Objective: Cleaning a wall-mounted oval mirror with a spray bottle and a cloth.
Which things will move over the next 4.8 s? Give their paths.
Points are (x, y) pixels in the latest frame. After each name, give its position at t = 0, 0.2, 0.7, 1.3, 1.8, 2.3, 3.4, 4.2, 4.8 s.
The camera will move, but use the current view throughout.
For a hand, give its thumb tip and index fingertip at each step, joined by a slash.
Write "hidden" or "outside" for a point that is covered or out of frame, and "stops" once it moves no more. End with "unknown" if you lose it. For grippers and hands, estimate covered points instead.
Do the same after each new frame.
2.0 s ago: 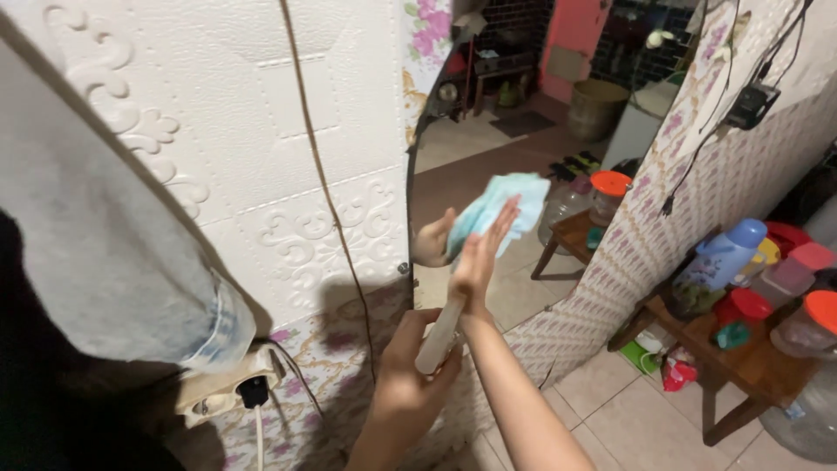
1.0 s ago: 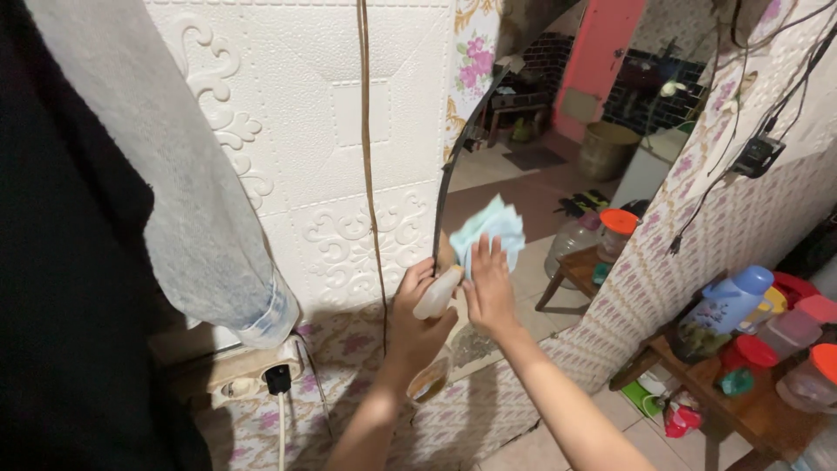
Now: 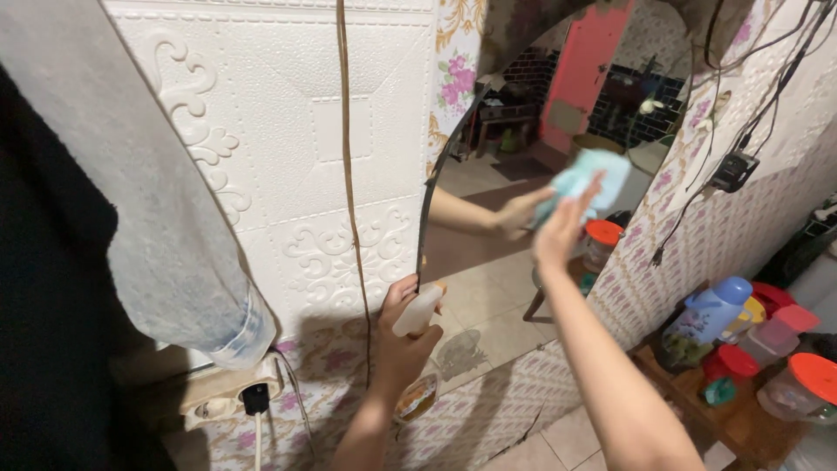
light blue cloth: (590, 184) (493, 170) (595, 130) (620, 179) (461, 254) (519, 209) (460, 226) (487, 157) (609, 258)
left hand: (436, 327)/(439, 288) (433, 327)/(442, 294) (435, 327)/(443, 292) (435, 328)/(443, 292) (430, 328)/(432, 285) (427, 327)/(428, 285) (424, 327)/(421, 284) stops
right hand: (569, 201)/(596, 174) (467, 220)/(476, 172) (550, 158)/(584, 119) (591, 188)/(623, 164) (457, 288)/(436, 273) (493, 249)/(507, 212) (446, 272)/(438, 237) (479, 213)/(467, 169) (605, 254)/(622, 248)

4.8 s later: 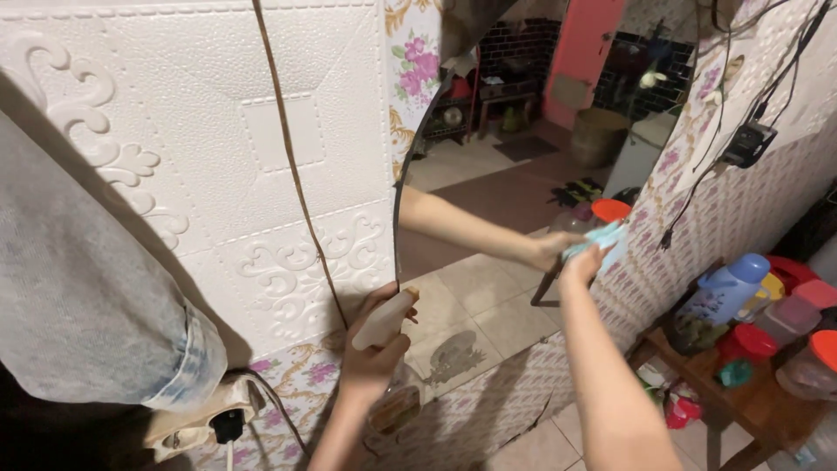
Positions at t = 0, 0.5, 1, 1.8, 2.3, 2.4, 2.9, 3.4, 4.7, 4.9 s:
light blue cloth: (603, 246) (493, 222) (595, 208) (515, 233) (505, 263) (479, 271) (453, 327) (500, 350) (543, 265) (604, 243)
left hand: (402, 339)/(399, 288) (401, 338)/(397, 290) (399, 341)/(398, 289) (398, 341)/(401, 289) (399, 341)/(401, 292) (399, 344)/(401, 295) (402, 347)/(407, 295) (415, 347)/(416, 292) stops
right hand: (598, 243)/(615, 235) (462, 261)/(484, 224) (575, 213)/(600, 198) (478, 261)/(507, 228) (473, 283)/(511, 257) (448, 302)/(473, 265) (419, 342)/(455, 318) (507, 345)/(503, 336) (509, 295)/(547, 255) (588, 240)/(617, 227)

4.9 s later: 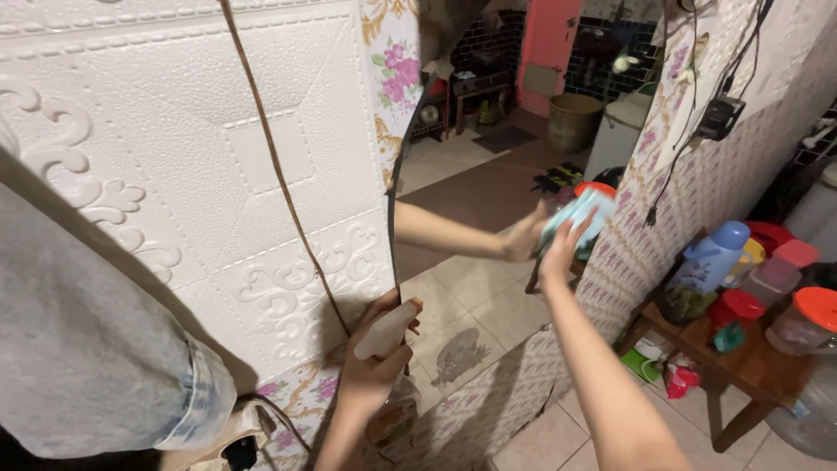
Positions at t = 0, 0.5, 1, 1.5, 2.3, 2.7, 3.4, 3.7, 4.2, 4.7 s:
clear spray bottle: (390, 370) (385, 375) (380, 379) (376, 379) stops
light blue cloth: (583, 220) (493, 259) (436, 211) (458, 100) (423, 199) (560, 59) (480, 213) (554, 162) (445, 208) (474, 258)
left hand: (404, 348)/(400, 293) (399, 349)/(395, 295) (394, 351)/(392, 298) (393, 351)/(384, 298) (392, 351)/(381, 297) (392, 353)/(394, 302) (391, 354)/(386, 300) (390, 358)/(396, 308) (392, 357)/(391, 305) (391, 355)/(383, 302)
right hand: (567, 219)/(594, 203) (453, 299)/(493, 255) (418, 283)/(447, 212) (430, 167)/(463, 91) (414, 273)/(409, 211) (514, 104)/(554, 38) (464, 254)/(489, 210) (532, 180)/(561, 147) (425, 256)/(440, 208) (450, 285)/(478, 250)

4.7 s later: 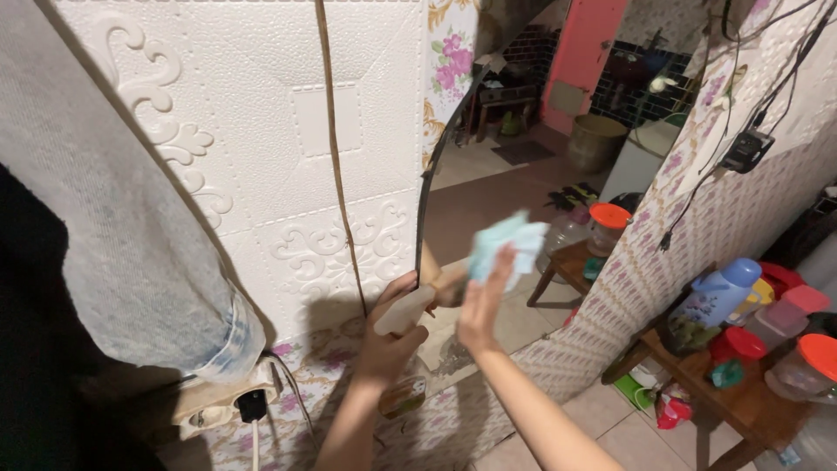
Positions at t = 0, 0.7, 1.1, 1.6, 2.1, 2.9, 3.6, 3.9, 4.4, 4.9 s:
clear spray bottle: (403, 353) (407, 356) (415, 345) (423, 343) (425, 348) (438, 346) (424, 346) (419, 345) (413, 345) (411, 346)
light blue cloth: (510, 253) (529, 260) (628, 206) (583, 272) (573, 239) (512, 311) (514, 233) (470, 282) (467, 253) (547, 108)
left hand: (422, 330)/(420, 280) (426, 333)/(433, 288) (427, 333)/(440, 286) (438, 331)/(447, 285) (438, 333)/(441, 280) (452, 328)/(456, 271) (444, 323)/(443, 267) (441, 322)/(437, 269) (432, 322)/(430, 269) (425, 323)/(426, 271)
right hand: (484, 274)/(515, 246) (504, 282)/(531, 256) (610, 213)/(636, 193) (580, 270)/(594, 267) (540, 256)/(571, 229) (491, 319)/(517, 305) (483, 264)/(513, 230) (449, 328)/(451, 294) (457, 294)/(452, 264) (517, 151)/(534, 100)

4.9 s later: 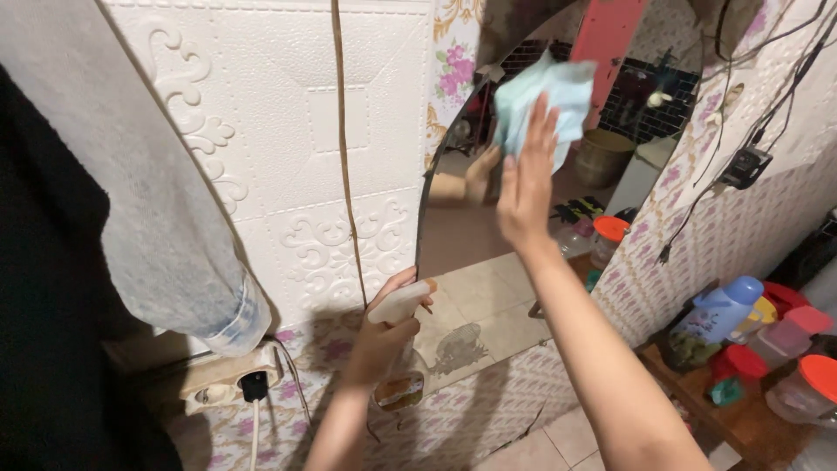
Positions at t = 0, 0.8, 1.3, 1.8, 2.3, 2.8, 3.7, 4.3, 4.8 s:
light blue cloth: (544, 113) (650, 140) (688, 82) (579, 208) (611, 144) (488, 136) (483, 216) (577, 182) (571, 200)
right hand: (513, 155)/(532, 104) (630, 145)/(664, 121) (648, 101)/(682, 61) (547, 224)/(580, 198) (572, 159)/(605, 128) (456, 192)/(462, 138) (460, 255)/(471, 219) (542, 204)/(573, 175) (544, 217)/(572, 189)

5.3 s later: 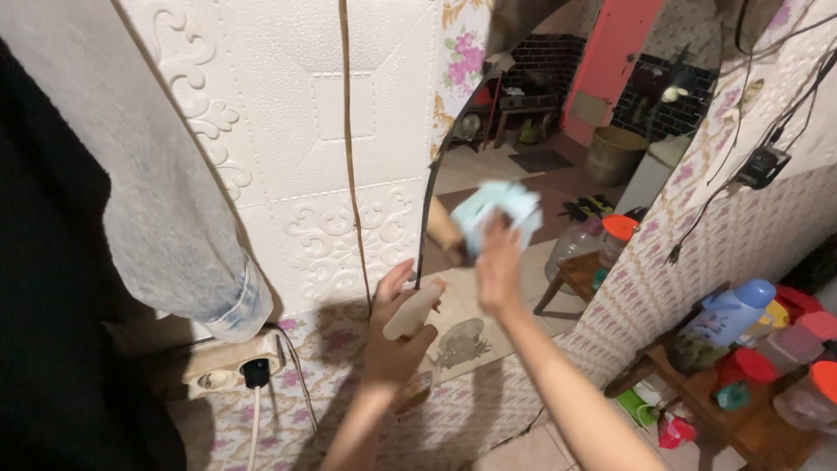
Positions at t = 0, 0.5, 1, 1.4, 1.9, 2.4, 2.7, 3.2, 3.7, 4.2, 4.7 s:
clear spray bottle: (411, 351) (509, 316) (528, 297) (557, 324) (663, 301) (667, 310) (658, 313) (656, 304) (663, 370) (671, 419) (707, 437)
light blue cloth: (498, 218) (525, 209) (539, 215) (541, 214) (532, 215) (520, 233) (511, 239) (485, 241) (525, 191) (571, 241) (612, 253)
left hand: (432, 328)/(431, 281) (540, 283)/(538, 230) (558, 260)/(543, 218) (602, 288)/(557, 214) (525, 258)/(544, 216) (513, 275)/(513, 237) (506, 285)/(501, 246) (497, 294)/(478, 247) (554, 245)/(524, 191) (566, 295)/(569, 249) (587, 286)/(607, 255)
right hand: (482, 256)/(488, 216) (511, 249)/(546, 203) (518, 320)/(564, 236) (566, 295)/(567, 261) (695, 248)/(682, 239) (663, 266)/(652, 250) (648, 267)/(641, 248) (682, 250)/(674, 239) (694, 321)/(695, 300) (685, 364)/(673, 355) (720, 383)/(707, 373)

